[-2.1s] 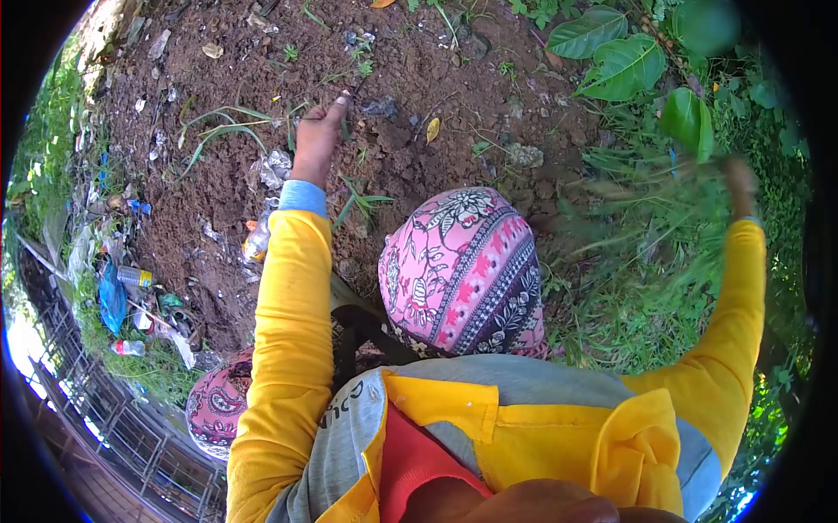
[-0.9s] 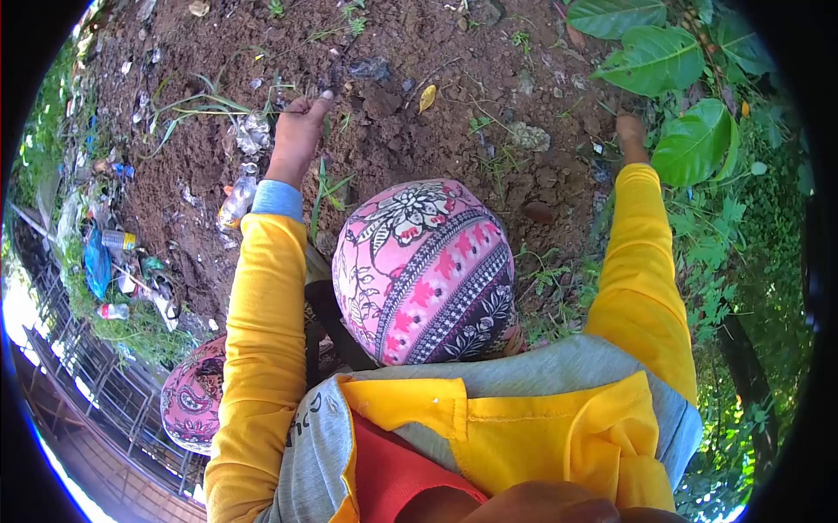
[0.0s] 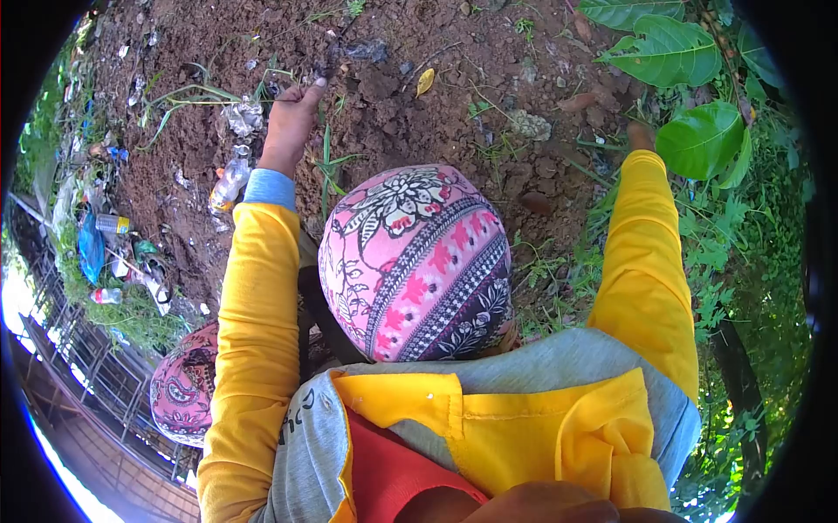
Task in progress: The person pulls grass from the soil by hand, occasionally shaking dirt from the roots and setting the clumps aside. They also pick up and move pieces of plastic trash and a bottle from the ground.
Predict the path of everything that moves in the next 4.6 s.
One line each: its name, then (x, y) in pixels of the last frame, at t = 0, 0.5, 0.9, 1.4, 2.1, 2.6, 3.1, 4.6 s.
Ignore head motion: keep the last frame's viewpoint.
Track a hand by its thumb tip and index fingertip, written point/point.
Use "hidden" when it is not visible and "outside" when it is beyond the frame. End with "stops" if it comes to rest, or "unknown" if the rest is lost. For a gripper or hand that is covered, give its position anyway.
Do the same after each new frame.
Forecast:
small bunch of long grass blades: (613, 154) (613, 182) (604, 184) (533, 131) (520, 142) (572, 114) (546, 120) hidden
left hand: (322, 81)/(315, 101) (343, 63)/(335, 82) (338, 60)/(332, 76) (329, 71)/(321, 87) (350, 63)/(341, 79) (354, 65)/(345, 82) (341, 67)/(335, 84) (202, 102)/(219, 52)
right hand: (628, 118)/(636, 124) (655, 134)/(655, 128) (621, 129)/(630, 125) (494, 140)/(514, 139) (487, 152)/(498, 153) (566, 104)/(572, 98) (534, 107)/(540, 108) (616, 117)/(616, 117)

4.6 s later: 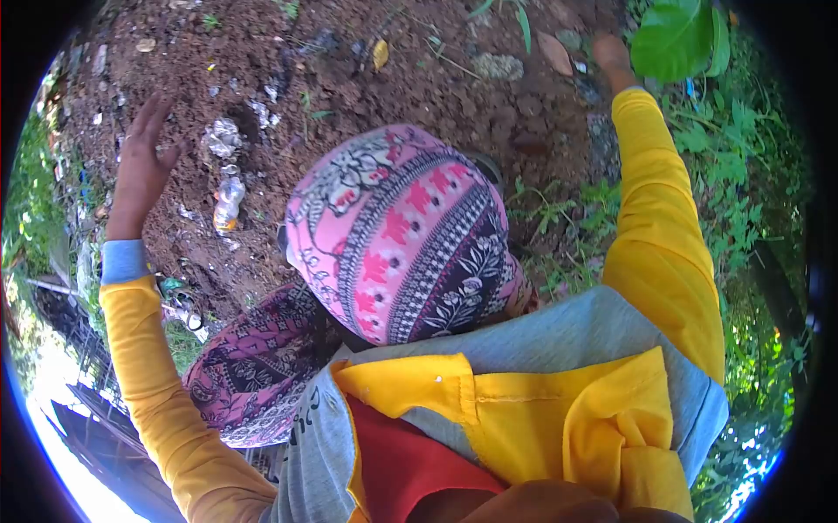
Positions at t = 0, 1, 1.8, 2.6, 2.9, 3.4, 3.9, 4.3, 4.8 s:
large grass clump with muddy roots: hidden hidden (526, 275) (546, 276) (549, 220) (579, 196) (585, 199) (582, 220) (587, 229)
left hand: (170, 144)/(168, 97) (203, 101)/(207, 58) (206, 90)/(214, 52) (184, 82)/(191, 44) (175, 89)/(181, 51) (177, 82)/(185, 42) (173, 95)/(178, 55) (189, 82)/(197, 43) (184, 91)/(190, 54)
right hand: (594, 36)/(595, 37) (537, 168)/(526, 175) (523, 228)/(529, 220) (558, 214)/(565, 205) (542, 196)/(550, 194) (598, 163)/(600, 156) (613, 173)/(613, 174) (601, 181)/(603, 183) (609, 188)/(615, 190)

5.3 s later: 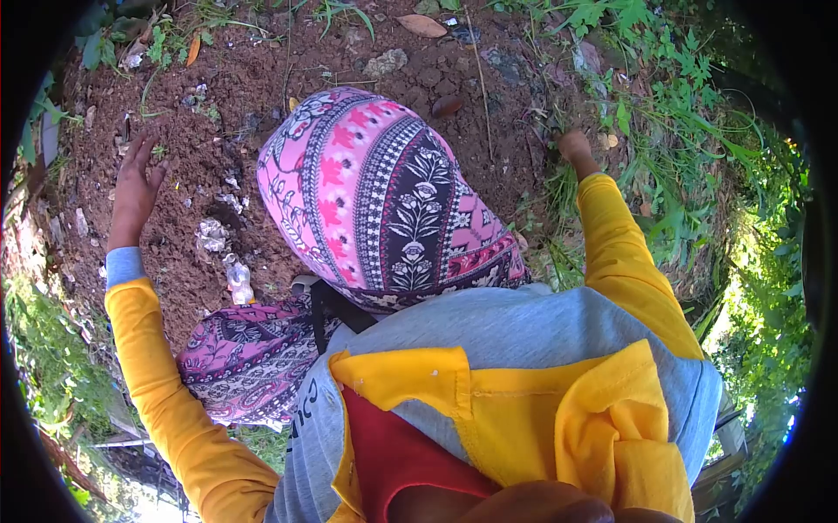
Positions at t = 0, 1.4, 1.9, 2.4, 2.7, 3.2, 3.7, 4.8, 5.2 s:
large grass clump with muddy roots: (566, 180) (562, 233) (563, 232) (573, 198) (533, 214) (538, 216) (554, 205) (617, 63) hidden
left hand: (157, 165)/(153, 134) (152, 164)/(146, 139) (152, 164)/(145, 141) (152, 159)/(145, 138) (149, 171)/(141, 149) (147, 179)/(138, 149) (146, 171)/(135, 149) (133, 195)/(120, 176) (115, 266)/(100, 253)
right hand: (553, 132)/(566, 137) (564, 201)/(571, 196) (557, 202)/(567, 200) (569, 147)/(581, 155) (508, 183)/(538, 174) (521, 189)/(535, 186) (539, 162)/(558, 163) (601, 19)/(607, 8) (516, 26)/(502, 14)

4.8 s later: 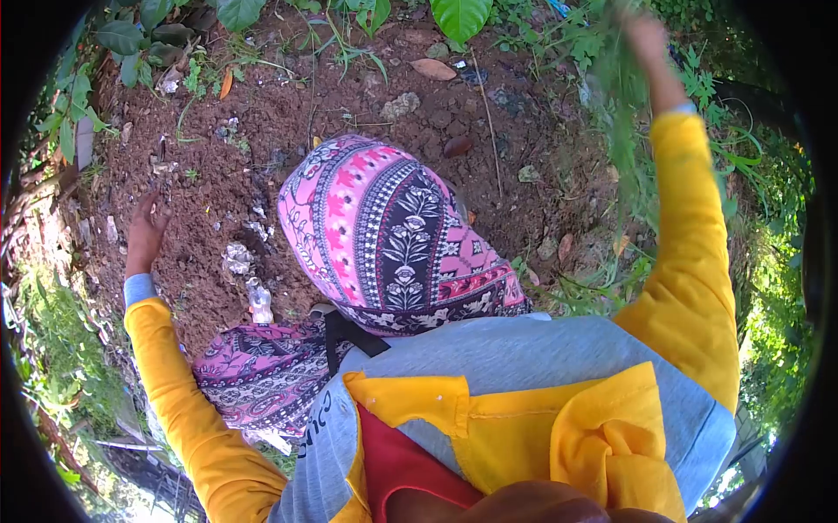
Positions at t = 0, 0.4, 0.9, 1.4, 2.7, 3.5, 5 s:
bunch of long green grass: hidden hidden (573, 135) (558, 232) (574, 148) (595, 170) (607, 206)
left hand: (165, 213)/(154, 193) (143, 274)/(128, 260) (158, 261)/(147, 245) (164, 244)/(154, 228) (154, 256)/(147, 243) (158, 244)/(153, 230) (147, 259)/(142, 254)
right hand: (600, 47)/(606, 36) (524, 63)/(511, 52) (576, 103)/(575, 102) (549, 194)/(551, 191) (583, 105)/(583, 101) (597, 130)/(604, 128) (610, 170)/(612, 176)

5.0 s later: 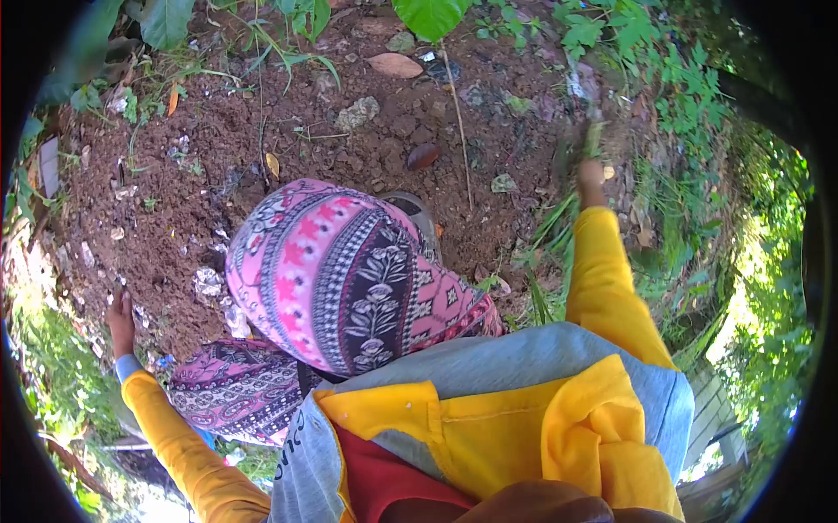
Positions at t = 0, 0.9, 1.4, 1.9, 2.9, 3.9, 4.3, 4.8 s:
small leafy weed: hidden hidden hidden hidden hidden (316, 59) (316, 59) (285, 28)
left hand: (127, 294)/(121, 288) (130, 305)/(120, 293) (162, 335)/(154, 325) (156, 333)/(147, 320) (188, 387)/(173, 368) (159, 342)/(149, 322) (175, 381)/(165, 365) (168, 384)/(164, 372)

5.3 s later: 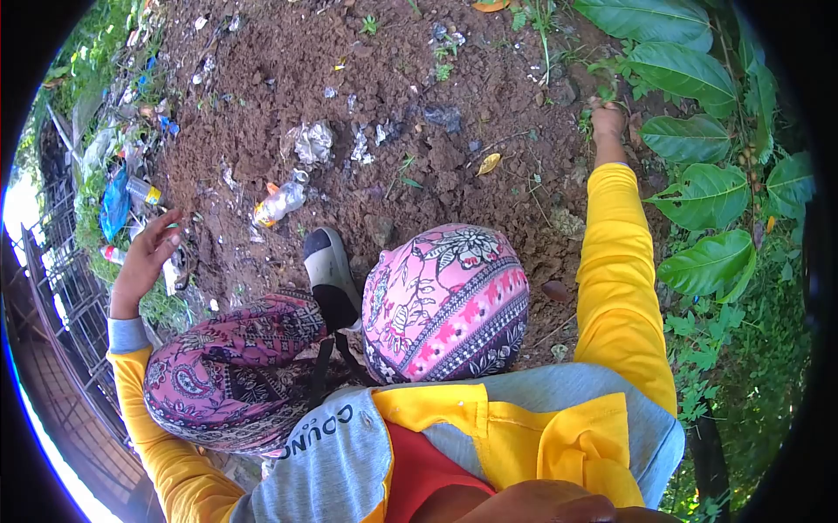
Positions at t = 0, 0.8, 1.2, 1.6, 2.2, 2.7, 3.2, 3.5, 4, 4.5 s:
clear plastic bottle with orange label: (280, 201) (280, 201) (280, 201) (280, 201) (280, 201) (282, 204) (203, 211) hidden hidden hidden
small leafy weed: (605, 81) (403, 60) (419, 63) (409, 52) (399, 120) hidden hidden hidden hidden hidden
left hand: (177, 238)/(175, 212) (175, 269)/(169, 234) (177, 259)/(171, 218) (177, 264)/(171, 223) (178, 262)/(171, 220) (243, 220)/(237, 196) (200, 223)/(188, 201) (122, 270)/(97, 267) (228, 209)/(214, 183) (248, 91)/(252, 45)
right hand: (590, 94)/(594, 103) (436, 65)/(442, 57) (448, 79)/(457, 80) (448, 55)/(449, 52) (440, 131)/(448, 129) (676, 290)/(681, 276) (708, 273)/(720, 255) (700, 250)/(712, 232) (669, 331)/(682, 317) (577, 385)/(582, 379)

